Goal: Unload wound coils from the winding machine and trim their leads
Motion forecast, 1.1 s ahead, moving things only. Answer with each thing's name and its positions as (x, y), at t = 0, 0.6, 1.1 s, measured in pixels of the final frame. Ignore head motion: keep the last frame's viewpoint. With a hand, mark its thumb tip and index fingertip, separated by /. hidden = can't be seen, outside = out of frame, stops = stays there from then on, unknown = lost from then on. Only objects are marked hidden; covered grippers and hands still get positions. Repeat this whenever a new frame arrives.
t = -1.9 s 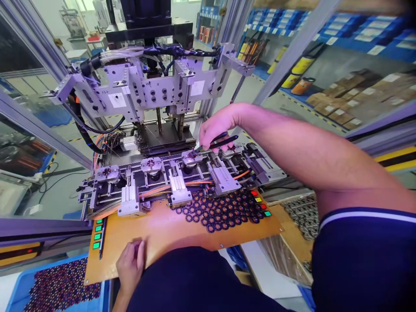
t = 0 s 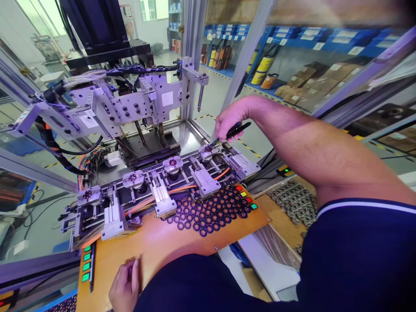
black-handled wire cutters: (229, 133) (230, 135) (165, 274)
left hand: (137, 264)/(135, 262) (136, 266)/(135, 264) (159, 279)/(176, 285)
right hand: (220, 141)/(226, 142) (217, 149)/(225, 144) (173, 285)/(159, 270)

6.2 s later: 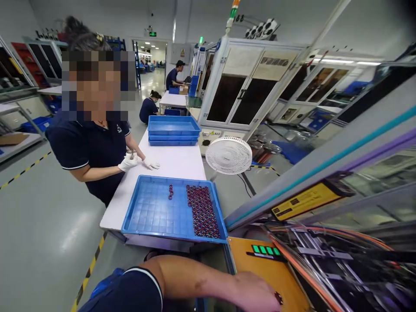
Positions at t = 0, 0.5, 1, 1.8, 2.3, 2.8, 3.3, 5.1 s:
black unwound stator core: hidden hidden hidden hidden outside outside outside (412, 283)
left hand: outside outside/(279, 290) outside/(304, 305) outside/(320, 285) outside outside outside outside/(289, 285)

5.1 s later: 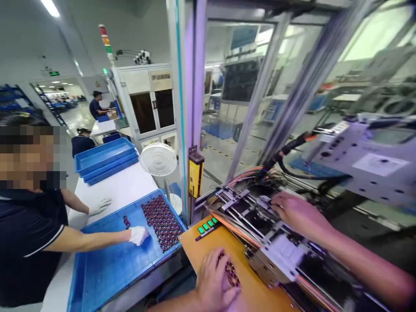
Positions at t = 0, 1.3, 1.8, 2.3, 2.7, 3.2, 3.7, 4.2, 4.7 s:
black unwound stator core: (268, 202) (284, 199) stops
black unwound stator core: hidden hidden outside outside outside (328, 311) (368, 270) (374, 253) (371, 247)
left hand: (237, 295)/(230, 258) outside/(227, 295) outside outside outside outside outside outside outside

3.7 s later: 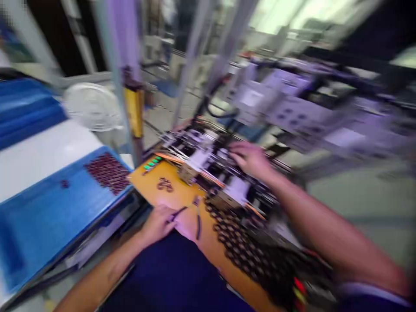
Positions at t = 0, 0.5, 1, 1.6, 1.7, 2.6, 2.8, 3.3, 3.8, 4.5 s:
black unwound stator core: (228, 152) (234, 150) (233, 147) (239, 150) stops
black unwound stator core: hidden hidden hidden (238, 224) (232, 224) (195, 214) (206, 209) (287, 173) (281, 175) (281, 174)
left hand: (183, 226)/(184, 215) (179, 218)/(181, 210) (178, 218)/(181, 210) (176, 216)/(180, 209) (178, 216)/(180, 208) (191, 223)/(196, 208) (188, 222)/(192, 205) (178, 208)/(179, 203) stops
right hand: (215, 147)/(214, 142) (236, 153)/(231, 154) (238, 154)/(232, 153) (238, 207)/(232, 196) (226, 229)/(222, 224) (197, 219)/(191, 219) (209, 214)/(203, 213) (290, 174)/(285, 176) (286, 178)/(277, 177) (250, 234)/(244, 228)

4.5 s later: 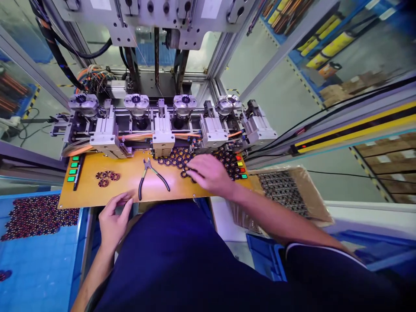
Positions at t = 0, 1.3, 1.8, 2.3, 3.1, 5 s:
black unwound stator core: (185, 173) (155, 177) (228, 91) (229, 94) (225, 97) (224, 106)
left hand: (133, 200)/(128, 193) (137, 211)/(129, 200) (134, 201)/(130, 194) (133, 201)/(129, 194) (133, 202)/(130, 196) (107, 190)/(96, 182)
right hand: (189, 169)/(184, 167) (160, 178)/(157, 181) (235, 90)/(229, 92) (237, 92)/(227, 94) (236, 102)/(221, 99) (249, 173)/(248, 169)

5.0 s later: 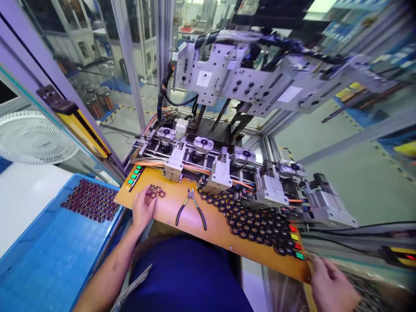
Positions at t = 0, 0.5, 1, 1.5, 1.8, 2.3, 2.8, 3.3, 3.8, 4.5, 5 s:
red wire-wound coil: (150, 193) (142, 198) (147, 197) (140, 191) (109, 229) outside outside outside outside outside outside
left hand: (156, 197)/(151, 186) (146, 198)/(142, 191) (152, 199)/(146, 187) (146, 194)/(138, 185) (125, 231)/(110, 222) outside outside outside outside outside outside
right hand: (314, 252)/(312, 246) (303, 245)/(302, 258) unknown

